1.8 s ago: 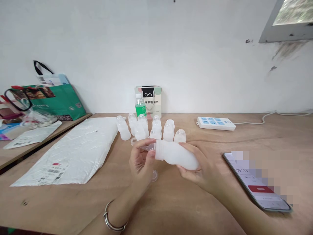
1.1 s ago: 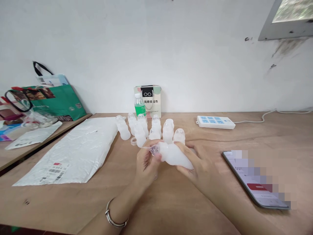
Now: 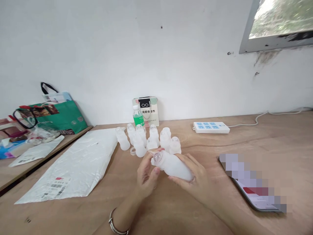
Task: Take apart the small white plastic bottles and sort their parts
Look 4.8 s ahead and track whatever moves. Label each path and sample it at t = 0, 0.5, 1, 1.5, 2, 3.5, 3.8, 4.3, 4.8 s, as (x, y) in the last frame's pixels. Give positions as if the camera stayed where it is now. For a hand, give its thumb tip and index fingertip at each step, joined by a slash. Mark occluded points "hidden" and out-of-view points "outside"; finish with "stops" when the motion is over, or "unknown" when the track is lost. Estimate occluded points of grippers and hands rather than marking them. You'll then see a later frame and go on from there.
white plastic baby bottle: (176, 166) (175, 173) (175, 178) (175, 183) (179, 176) (172, 178) (174, 178) (170, 186) (195, 145)
white collar with teat: (159, 159) (161, 159) (163, 160) (166, 166) (175, 150) (161, 161) (163, 161) (164, 166) (199, 137)
clear dome cap: hidden hidden hidden hidden hidden (157, 157) (158, 157) (159, 162) (200, 133)
left hand: (157, 168)/(160, 151) (160, 167)/(162, 157) (138, 156)/(145, 147) (154, 160)/(151, 144) (145, 148)/(151, 142) (160, 164)/(163, 146) (162, 163)/(163, 147) (154, 167)/(158, 144) (126, 145)/(125, 138)
right hand: (171, 174)/(171, 158) (168, 181)/(167, 164) (171, 188)/(164, 169) (172, 197)/(165, 173) (178, 183)/(172, 171) (166, 188)/(164, 170) (167, 184)/(164, 169) (165, 194)/(164, 174) (188, 146)/(197, 143)

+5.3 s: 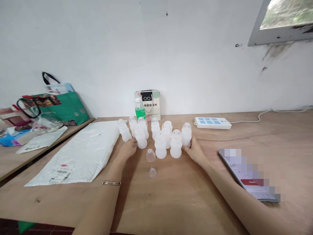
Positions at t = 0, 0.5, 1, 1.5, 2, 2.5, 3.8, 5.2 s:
white screw collar ring: (134, 143) (133, 141) (143, 132) (170, 149) (173, 149) (173, 150) (174, 153) (173, 153)
clear silicone teat: (153, 172) (153, 172) (164, 160) (179, 150) (178, 150) (174, 151) (169, 154) (167, 154)
left hand: (134, 146)/(137, 141) (133, 143)/(132, 139) (147, 139)/(143, 127) (171, 157)/(171, 142) (173, 158)/(169, 145) (172, 160)/(171, 146) (166, 155)/(169, 158) (163, 155)/(167, 151)
right hand: (183, 144)/(186, 136) (156, 173)/(155, 161) (162, 164)/(164, 161) (178, 155)/(174, 147) (177, 153)/(179, 145) (173, 156)/(176, 151) (172, 161)/(173, 149) (171, 162)/(171, 149)

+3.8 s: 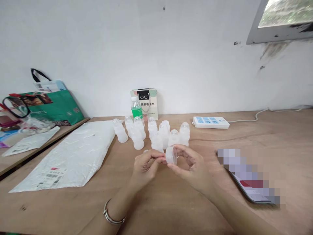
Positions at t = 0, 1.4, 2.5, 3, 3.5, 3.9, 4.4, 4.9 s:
white screw collar ring: (171, 155) (171, 157) (155, 150) (152, 146) (161, 157) (159, 162) (159, 157) (162, 161)
clear silicone teat: (166, 157) (164, 157) (150, 150) (148, 146) (156, 155) (153, 161) (154, 155) (159, 154)
white plastic baby bottle: hidden hidden (164, 125) (181, 130) (172, 164) (168, 169) (171, 164) (175, 175)
left hand: (163, 157)/(166, 160) (159, 157)/(164, 153) (153, 153)/(155, 143) (152, 151)/(151, 139) (166, 165)/(163, 149) (166, 166)/(157, 162) (162, 159)/(164, 152) (161, 169)/(163, 144)
right hand: (169, 164)/(170, 151) (168, 164)/(168, 151) (162, 113)/(165, 114) (179, 123)/(177, 116) (162, 173)/(167, 156) (162, 169)/(164, 159) (163, 167)/(163, 153) (159, 176)/(163, 162)

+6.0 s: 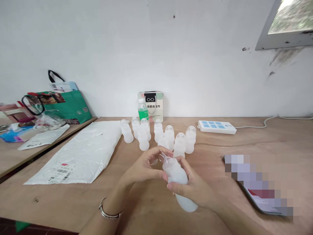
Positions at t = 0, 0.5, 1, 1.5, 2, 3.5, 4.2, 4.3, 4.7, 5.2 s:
white screw collar ring: (170, 166) (165, 166) (167, 168) (171, 163) (164, 161) (171, 166) stops
clear silicone teat: (166, 160) (162, 161) (164, 162) (169, 156) (159, 156) (168, 160) (168, 160) (167, 159) (166, 157) (168, 159)
white plastic baby bottle: (182, 188) (176, 183) (180, 193) (180, 188) (177, 184) (179, 188) (178, 189) (177, 188) (175, 185) (175, 185)
clear dome cap: hidden hidden hidden (152, 157) (157, 155) (169, 161) (168, 161) (168, 161) (166, 158) (152, 148)
left hand: (169, 181)/(172, 155) (169, 182)/(174, 165) (169, 186)/(177, 170) (157, 159)/(157, 151) (158, 154)/(161, 149) (176, 167)/(179, 165) (177, 164)/(178, 164) (176, 163)/(177, 164) (175, 159)/(176, 161) (154, 142)/(156, 146)
right hand: (166, 186)/(170, 168) (167, 198)/(167, 174) (168, 200)/(164, 183) (175, 174)/(167, 164) (167, 179)/(166, 168) (166, 183)/(166, 163) (166, 173)/(164, 168) (165, 173)/(164, 164) (165, 170)/(162, 157) (164, 168)/(166, 168)

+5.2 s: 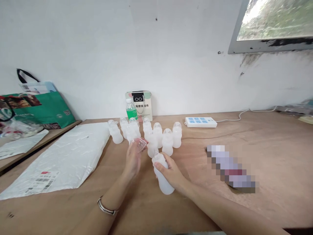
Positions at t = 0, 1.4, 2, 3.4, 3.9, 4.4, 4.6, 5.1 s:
white screw collar ring: (158, 160) (163, 156) (155, 157) (155, 158) (147, 150) (152, 152) (152, 153) (161, 156)
clear silicone teat: (156, 153) (160, 152) (152, 153) (152, 155) (142, 150) (146, 152) (147, 153) (156, 154)
white plastic baby bottle: (164, 176) (167, 176) (163, 173) (163, 169) (191, 140) stops
clear dome cap: (140, 145) (141, 154) stops
left hand: (142, 139)/(145, 143) (159, 158)/(161, 143) (162, 160)/(154, 154) (159, 161)/(161, 151) (153, 147)/(151, 149) (156, 152)/(153, 150) (160, 157)/(156, 149) (160, 162)/(161, 153)
right hand: (153, 162)/(155, 162) (157, 161)/(161, 154) (152, 170)/(156, 163) (155, 169)/(156, 159) (187, 136)/(192, 134) (186, 135)/(194, 133) (195, 134)/(203, 129) (162, 154)/(157, 152)

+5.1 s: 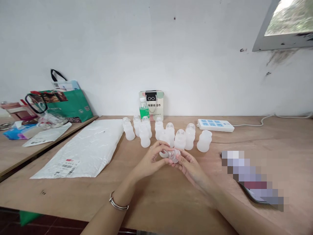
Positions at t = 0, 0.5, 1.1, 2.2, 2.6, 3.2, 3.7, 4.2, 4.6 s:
white screw collar ring: (175, 156) (174, 159) (171, 163) (164, 169) (159, 171) stops
clear silicone teat: (170, 154) (169, 157) (142, 173) (143, 160) (144, 159) (144, 159) (144, 159) hidden hidden
white plastic baby bottle: (165, 140) (165, 140) (165, 140) (165, 140) (165, 140) (166, 150) (178, 167) (180, 170) (181, 173)
clear dome cap: (165, 133) (165, 133) (165, 133) (165, 133) (165, 133) (153, 133) (166, 144) (153, 146) (149, 146)
left hand: (173, 162)/(174, 154) (171, 157)/(170, 158) (171, 160)/(166, 160) (141, 158)/(141, 159) (148, 148)/(148, 146) (160, 137)/(158, 131) (171, 144)/(173, 146) (158, 149)/(157, 144) (161, 144)/(159, 139)
right hand: (175, 154)/(169, 152) (172, 162)/(169, 152) (173, 168)/(166, 160) (163, 174)/(164, 169) (159, 177)/(157, 165) (177, 164)/(179, 158) (169, 164)/(168, 157) (171, 165)/(171, 160) (173, 164)/(170, 160)

